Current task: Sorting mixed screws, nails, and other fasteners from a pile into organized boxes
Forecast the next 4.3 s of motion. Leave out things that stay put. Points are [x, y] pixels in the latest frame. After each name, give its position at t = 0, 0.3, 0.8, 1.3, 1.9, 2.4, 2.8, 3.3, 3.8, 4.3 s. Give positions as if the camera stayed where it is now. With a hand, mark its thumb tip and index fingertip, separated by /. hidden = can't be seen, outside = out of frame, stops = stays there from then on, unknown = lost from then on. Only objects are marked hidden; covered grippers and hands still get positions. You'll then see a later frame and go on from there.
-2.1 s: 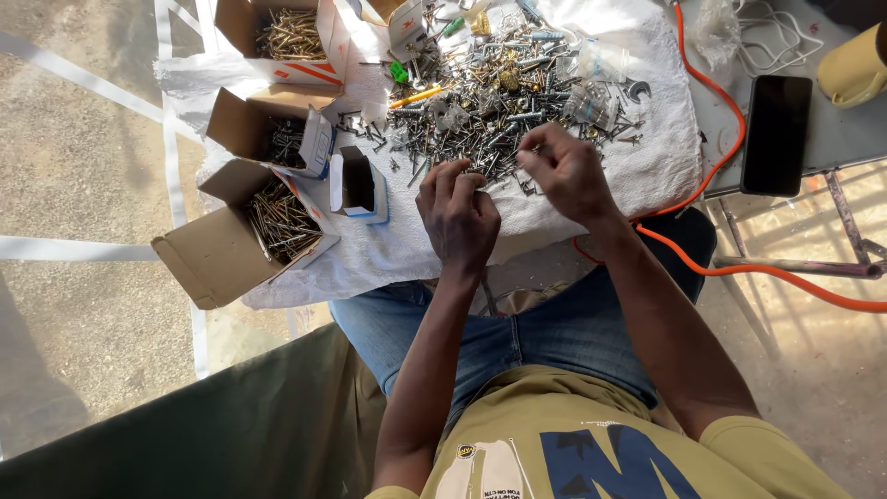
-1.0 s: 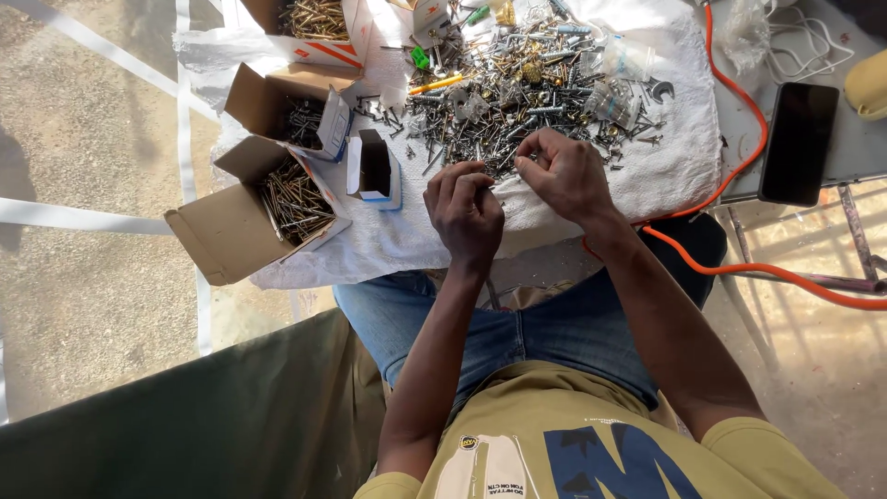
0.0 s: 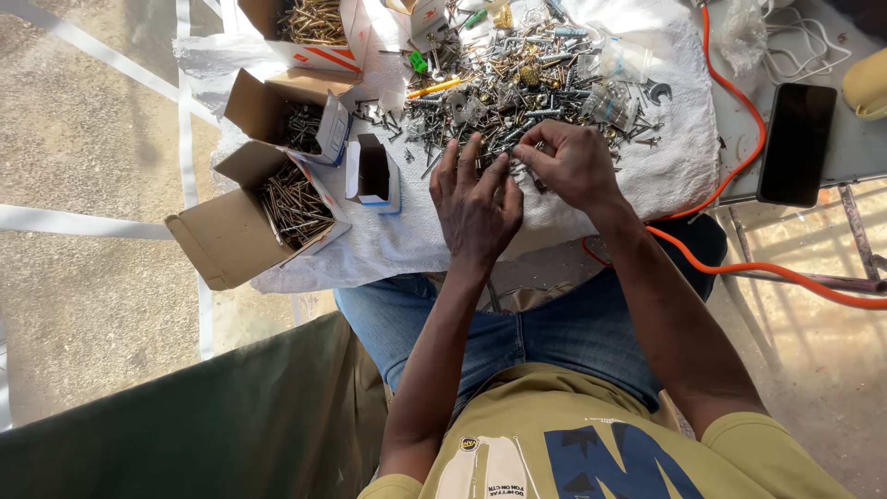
handful of small dark screws: [543, 150] [535, 154] [545, 152] [566, 147] [565, 158] [584, 168] [582, 163] [551, 159] [544, 161] [605, 156]
left hand: [505, 178]/[504, 160] [502, 173]/[490, 147] [496, 173]/[487, 150] [495, 174]/[489, 155] [491, 174]/[492, 159] [490, 175]/[491, 161] [490, 176]/[494, 163] [486, 175]/[492, 167] [463, 192]/[477, 186] [476, 197]/[470, 193]
right hand: [520, 146]/[523, 150] [515, 155]/[515, 148] [524, 143]/[529, 146] [535, 139]/[545, 152] [544, 165]/[553, 156] [574, 145]/[572, 152] [573, 119]/[569, 151] [536, 160]/[536, 159] [530, 170]/[530, 165] [613, 129]/[594, 138]

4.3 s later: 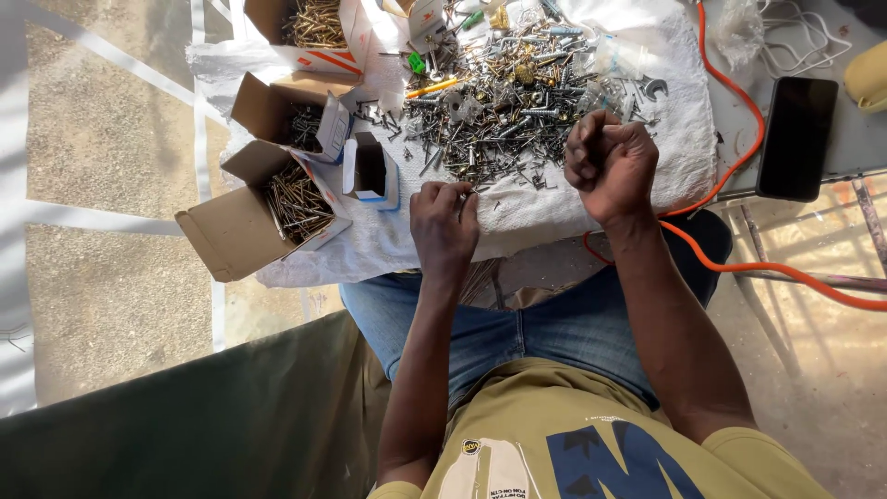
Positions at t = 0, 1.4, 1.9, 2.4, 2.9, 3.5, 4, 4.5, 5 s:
white cardboard box with orange markings: [420, 15] [420, 15] [420, 15] [420, 15] [420, 15] outside [398, 5] outside outside
handful of small dark screws: [599, 151] [620, 167] [604, 170] [548, 195] [557, 126] hidden hidden hidden hidden
left hand: [473, 193]/[468, 189] [526, 160]/[529, 155] [519, 145]/[521, 149] [539, 187]/[542, 182] [468, 171]/[458, 163] [461, 166]/[452, 171] [459, 159]/[451, 164] [467, 159]/[458, 164] [465, 162]/[462, 163]
right hand: [605, 125]/[588, 134] [648, 115]/[612, 165] [626, 117]/[604, 167] [543, 130]/[541, 162] [565, 90]/[543, 99] outside outside [578, 13]/[587, 38] outside

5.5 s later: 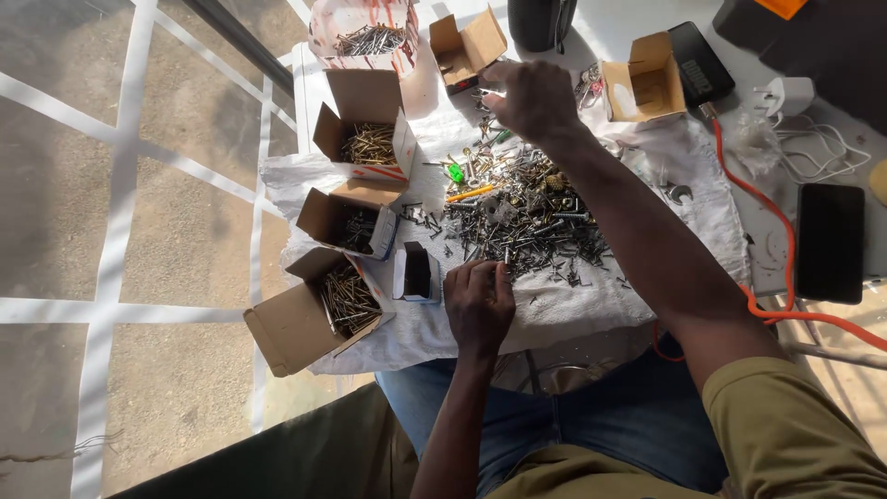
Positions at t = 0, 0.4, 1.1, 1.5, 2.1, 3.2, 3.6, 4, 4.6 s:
brown cardboard box with red and black side: [464, 53] [459, 38] [748, 234] [729, 231] [717, 229] [732, 232] stops
handful of small dark screws: hidden hidden hidden [759, 231] [736, 229] [719, 249] stops
left hand: [501, 265]/[498, 264] [502, 264]/[499, 264] [507, 265]/[504, 266] [512, 268]/[509, 269] [507, 271]/[504, 270] [525, 297]/[491, 275] [519, 294]/[492, 276] [517, 260]/[505, 252] [497, 257]/[500, 246]
right hand: [486, 95]/[490, 69] [479, 68]/[472, 81] [766, 268]/[747, 256] [742, 226]/[740, 218] [721, 235]/[721, 205] [587, 222]/[592, 220] [574, 234]/[585, 232] stops

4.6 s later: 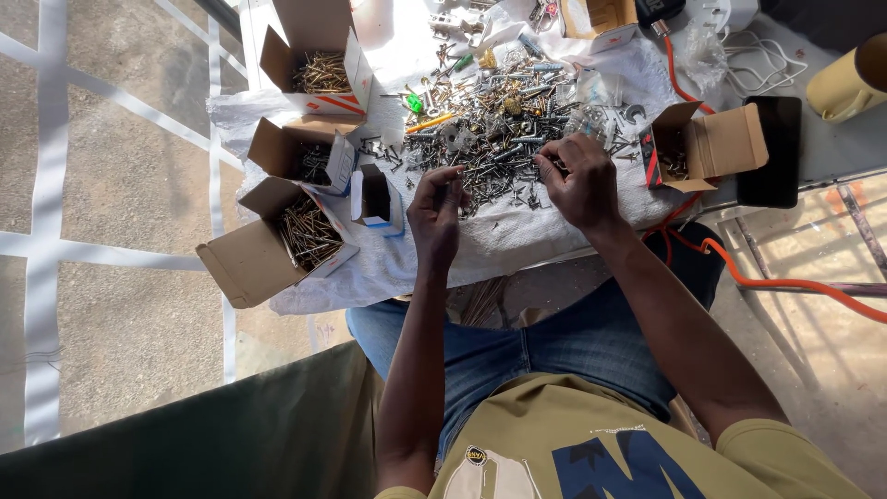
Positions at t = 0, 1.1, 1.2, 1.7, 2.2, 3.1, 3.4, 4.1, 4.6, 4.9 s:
bunch of long silver bolts: [446, 198] [463, 205] [460, 203] [450, 200] [452, 196] [424, 192] [433, 191] [467, 203] [438, 190] [434, 187]
left hand: [458, 179]/[460, 168] [494, 190]/[486, 177] [487, 183]/[483, 171] [432, 176]/[458, 192] [475, 186]/[467, 176] [435, 174]/[435, 181] [445, 176]/[450, 184] [489, 192]/[483, 186] [443, 178]/[447, 182] [441, 179]/[444, 176]
right hand: [539, 153]/[546, 156] [523, 155]/[533, 149] [511, 163]/[521, 159] [539, 172]/[555, 168] [494, 183]/[496, 179] [518, 163]/[521, 153] [517, 156]/[524, 157] [481, 170]/[488, 187] [499, 152]/[507, 138] [558, 120]/[562, 110]

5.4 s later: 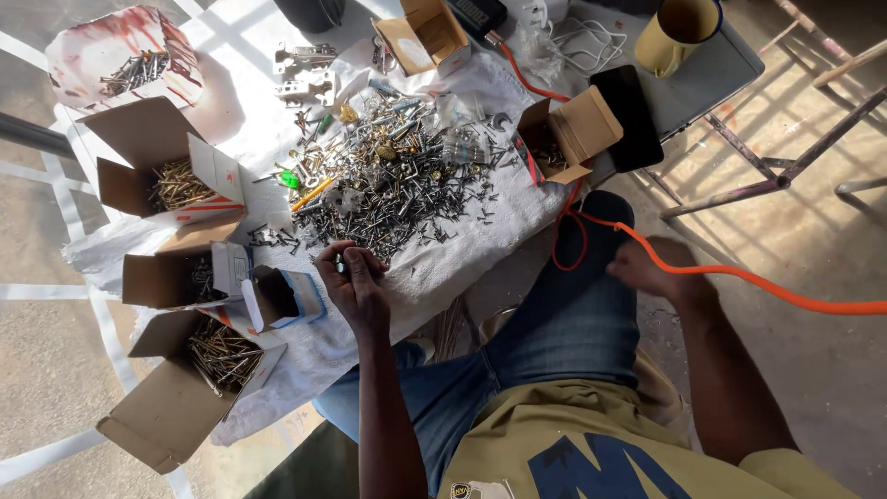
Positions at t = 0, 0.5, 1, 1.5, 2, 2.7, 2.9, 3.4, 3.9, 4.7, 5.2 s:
left hand: [348, 251]/[349, 245] [348, 251]/[350, 246] [350, 250]/[351, 245] [348, 250]/[350, 245] [349, 250]/[351, 245] [348, 254]/[348, 251] [343, 256]/[344, 252] [342, 251]/[339, 241] [325, 261]/[320, 250] [332, 257]/[324, 250] [321, 255]/[324, 245]
right hand: [613, 263]/[614, 269] [618, 164]/[658, 116] [622, 165]/[653, 102] [624, 164]/[660, 104] [626, 167]/[660, 106] [637, 160]/[667, 102] [659, 150]/[697, 119] [566, 282]/[567, 311] [336, 221]/[333, 218] [321, 210]/[332, 201] [335, 234]/[340, 230]

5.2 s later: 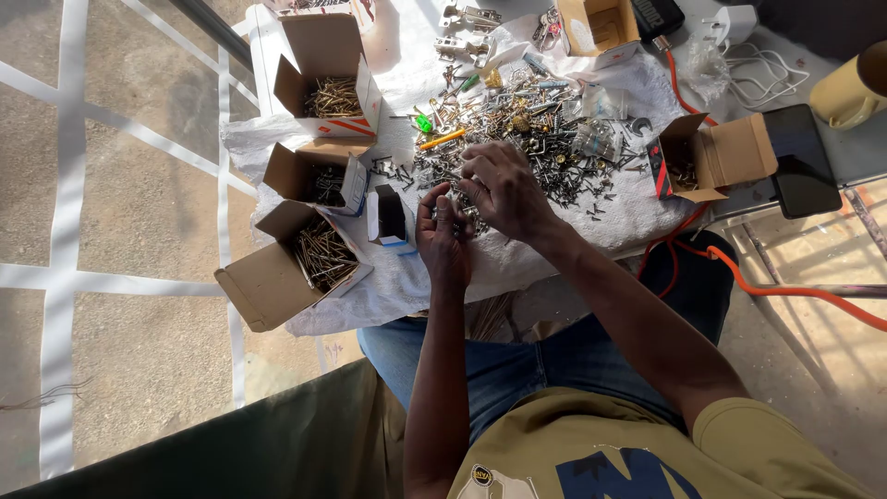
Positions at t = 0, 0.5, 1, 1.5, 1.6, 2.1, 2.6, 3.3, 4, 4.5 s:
bunch of long silver bolts: [446, 218] [450, 225] [454, 226] stops
left hand: [442, 197]/[446, 191] [427, 205]/[444, 218] [442, 200]/[443, 192] [426, 203]/[447, 215] [423, 203]/[445, 219] [427, 201]/[445, 217] [428, 206]/[456, 228] [439, 202]/[450, 220] [437, 202]/[452, 205] [436, 201]/[448, 191]
right hand: [460, 183]/[465, 182] [539, 109]/[541, 94] [538, 116]/[534, 102] [469, 182]/[474, 178] [498, 147]/[505, 133] [490, 181]/[486, 183] [508, 123]/[500, 114] [515, 131]/[510, 125] [489, 192]/[489, 191] [502, 174]/[510, 147]

